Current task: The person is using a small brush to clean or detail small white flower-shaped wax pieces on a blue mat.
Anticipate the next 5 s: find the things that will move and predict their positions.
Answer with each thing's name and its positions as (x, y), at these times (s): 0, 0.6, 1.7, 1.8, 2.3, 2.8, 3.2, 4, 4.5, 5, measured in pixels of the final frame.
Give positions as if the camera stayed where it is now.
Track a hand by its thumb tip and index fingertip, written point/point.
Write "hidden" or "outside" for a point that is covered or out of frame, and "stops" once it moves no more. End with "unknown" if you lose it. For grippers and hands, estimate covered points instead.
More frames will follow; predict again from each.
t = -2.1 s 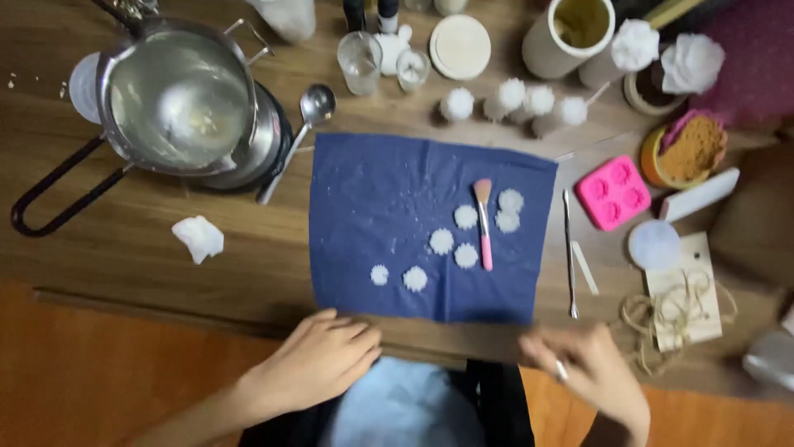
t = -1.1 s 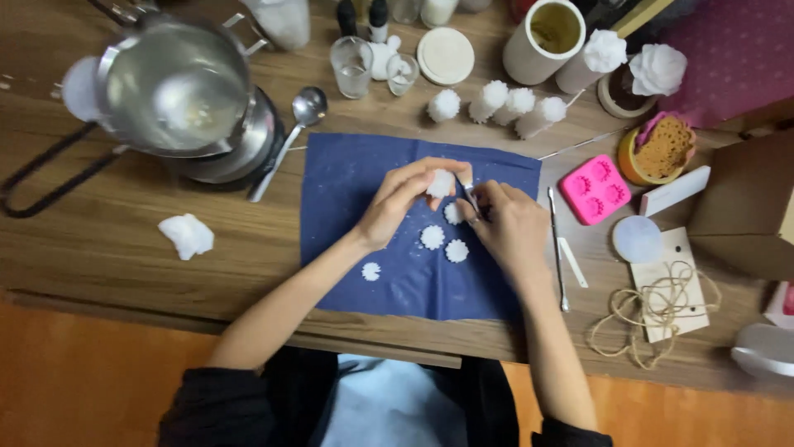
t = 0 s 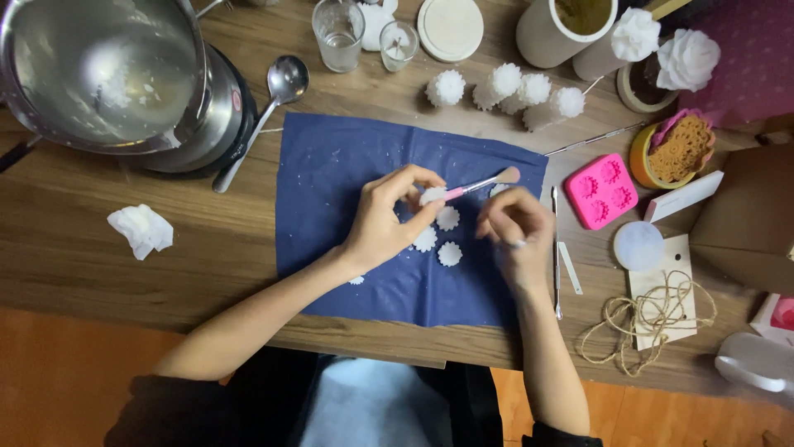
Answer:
small pink-handled brush: (473, 187) (518, 194) (481, 251) (479, 264) (474, 272) (485, 266) (482, 255) stops
white wax flower: (433, 196) (430, 178) (442, 201) (445, 206) (449, 213) (441, 208) (442, 213) (440, 210) (439, 208) (441, 203)
left hand: (440, 202)/(444, 185) (431, 192)/(445, 155) (441, 208)/(458, 183) (442, 214)/(462, 188) (437, 220)/(459, 197) (440, 212)/(454, 190) (437, 215)/(458, 198) (435, 205)/(454, 206) (446, 207)/(446, 209) (444, 201)/(453, 203)
right hand: (490, 212)/(487, 215) (506, 191)/(517, 189) (449, 227)/(455, 218) (441, 235)/(441, 237) (444, 240)/(440, 237) (452, 232)/(458, 236) (458, 230)/(464, 222) (460, 233)/(457, 222) (453, 239)/(451, 220) (449, 229)/(456, 226)

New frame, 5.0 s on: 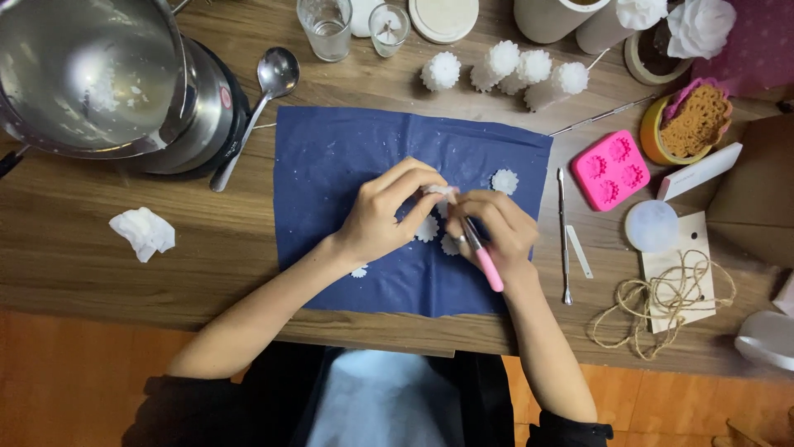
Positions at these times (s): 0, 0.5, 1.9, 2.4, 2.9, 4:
small pink-handled brush: (476, 245) (476, 248) (471, 250) (490, 255) (512, 247) (511, 242)
white wax flower: (438, 190) (439, 194) (437, 190) (443, 196) (448, 203) (444, 202)
left hand: (442, 188)/(450, 190) (440, 192)/(445, 192) (436, 190)/(441, 172) (445, 200)/(450, 188) (452, 206)/(450, 193) (453, 204)/(453, 181)
right hand: (448, 217)/(457, 213) (451, 216)/(458, 220) (442, 218)/(451, 224) (457, 216)/(470, 225) (485, 203)/(499, 214) (478, 199)/(494, 206)

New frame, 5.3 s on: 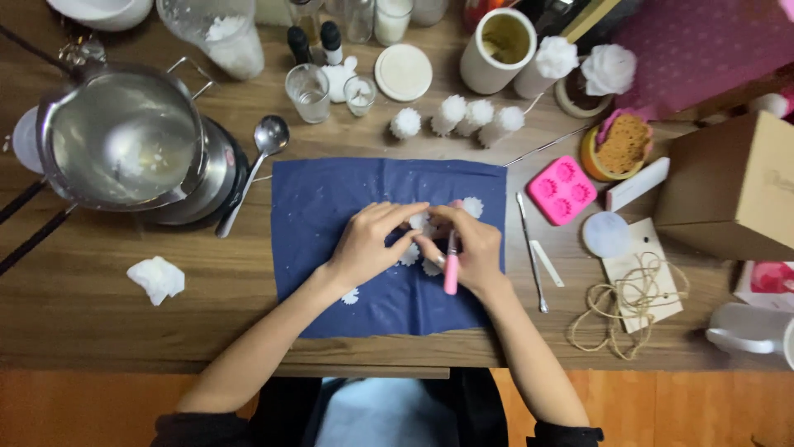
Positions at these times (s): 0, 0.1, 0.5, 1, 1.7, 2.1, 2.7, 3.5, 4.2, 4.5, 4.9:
small pink-handled brush: (453, 248) (452, 246) (451, 251) (545, 159) (495, 119) (495, 125) (489, 222) (458, 245) (447, 244) (449, 258) (456, 248)
white wax flower: hidden hidden hidden (423, 234) (423, 234) (424, 235) (419, 241) (409, 222) (419, 218) stops
left hand: (417, 231)/(428, 206) (414, 232)/(428, 206) (412, 227)/(430, 210) (422, 240)/(431, 212) (424, 242)/(431, 220) (424, 246)/(431, 222) (421, 244)/(419, 230) (415, 222)/(422, 214) (406, 209)/(428, 192) (413, 212)/(432, 198) (421, 219)/(430, 205)
right hand: (419, 235)/(428, 210) (419, 231)/(430, 209) (415, 236)/(428, 213) (514, 124)/(537, 105) (485, 129)/(491, 98) (484, 133)/(489, 90) (491, 202)/(463, 218) (426, 225)/(435, 227) (429, 224)/(432, 221) (422, 233)/(426, 233) (437, 219)/(440, 222)

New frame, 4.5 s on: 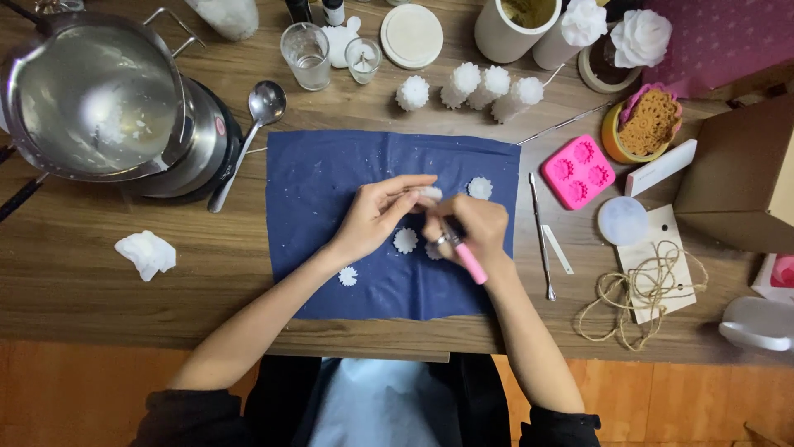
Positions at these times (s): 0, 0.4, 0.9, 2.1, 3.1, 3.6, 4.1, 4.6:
small pink-handled brush: (453, 241) (461, 231) (435, 250) (452, 236) (452, 245) (431, 260) (473, 231) (478, 242)
white wax flower: (428, 192) (428, 190) (412, 190) (422, 195) (424, 202) (418, 203) (431, 209) (427, 209)
left hand: (416, 191)/(437, 175) (425, 198)/(435, 183) (413, 191)/(439, 174) (416, 189)/(445, 183) (420, 194)/(451, 187) (414, 191)/(448, 183) (438, 229)/(449, 193) (430, 222)/(431, 193)
right hand: (425, 213)/(430, 213) (442, 198)/(446, 202) (409, 221)/(413, 225) (428, 223)/(433, 206) (431, 225)/(438, 216) (402, 234)/(402, 237) (454, 194)/(456, 202) (433, 218)/(444, 222)

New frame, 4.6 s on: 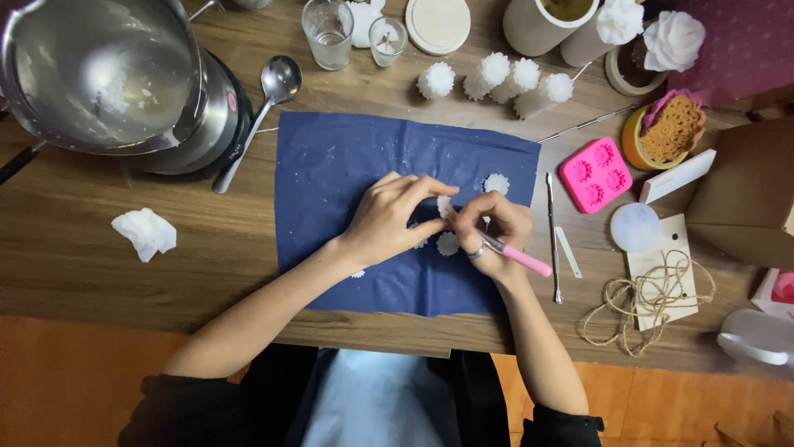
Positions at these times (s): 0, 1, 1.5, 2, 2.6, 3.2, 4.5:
small pink-handled brush: (495, 243) (472, 246) (473, 242) (481, 233) (479, 225) (481, 221) (486, 204)
white wax flower: (444, 206) (434, 195) (435, 196) (440, 195) (436, 196) (431, 191) (425, 191)
white wax flower: (444, 207) (434, 197) (435, 199) (440, 197) (436, 197) (431, 192) (425, 194)
left hand: (446, 220)/(450, 190) (438, 208)/(441, 185) (434, 196)/(438, 196) (441, 197)/(439, 194) (433, 191)/(439, 192) (427, 186)/(434, 189) (422, 183)/(432, 188)
right hand: (451, 216)/(461, 221) (451, 223)/(456, 222) (445, 212)/(448, 212) (451, 199)/(461, 189) (450, 196)/(456, 189) (454, 190)/(458, 193) (463, 187)/(459, 196)

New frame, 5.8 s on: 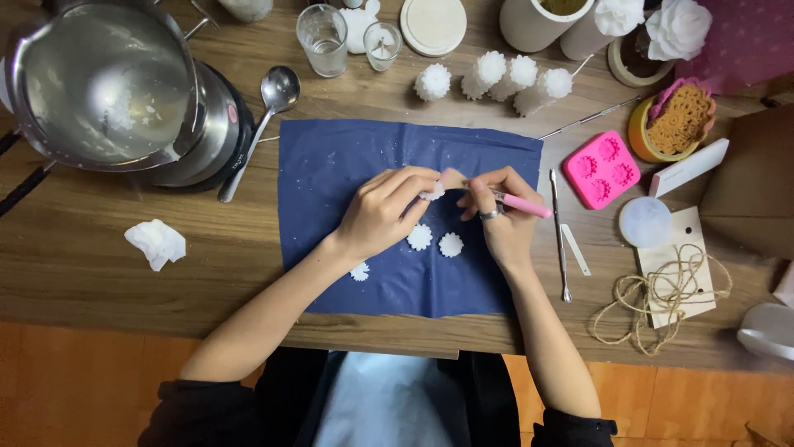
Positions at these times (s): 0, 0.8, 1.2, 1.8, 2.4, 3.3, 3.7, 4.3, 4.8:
small pink-handled brush: (495, 195) (500, 203) (499, 195) (497, 203) (494, 208) (493, 206) (498, 211) (488, 202) (488, 201)
white wax flower: (432, 190) (436, 200) (437, 200) (431, 197) (427, 198) (430, 200) (432, 197) (438, 198) (440, 146)
white wax flower: (432, 192) (436, 201) (437, 201) (431, 200) (427, 200) (430, 201) (432, 199) (438, 199) (439, 148)
left hand: (426, 189)/(434, 193) (434, 193)/(440, 200) (432, 193)/(437, 201) (431, 193)/(446, 180) (428, 193)/(446, 177) (434, 193)/(444, 192) (432, 191)/(446, 188) (437, 193)/(449, 195) (412, 134)/(447, 118)
right hand: (474, 179)/(469, 186) (479, 186)/(471, 200) (480, 181)/(471, 190) (474, 187)/(469, 198) (473, 194)/(465, 205) (470, 187)/(463, 199) (477, 194)/(468, 207) (475, 180)/(472, 189) (475, 184)/(470, 175)

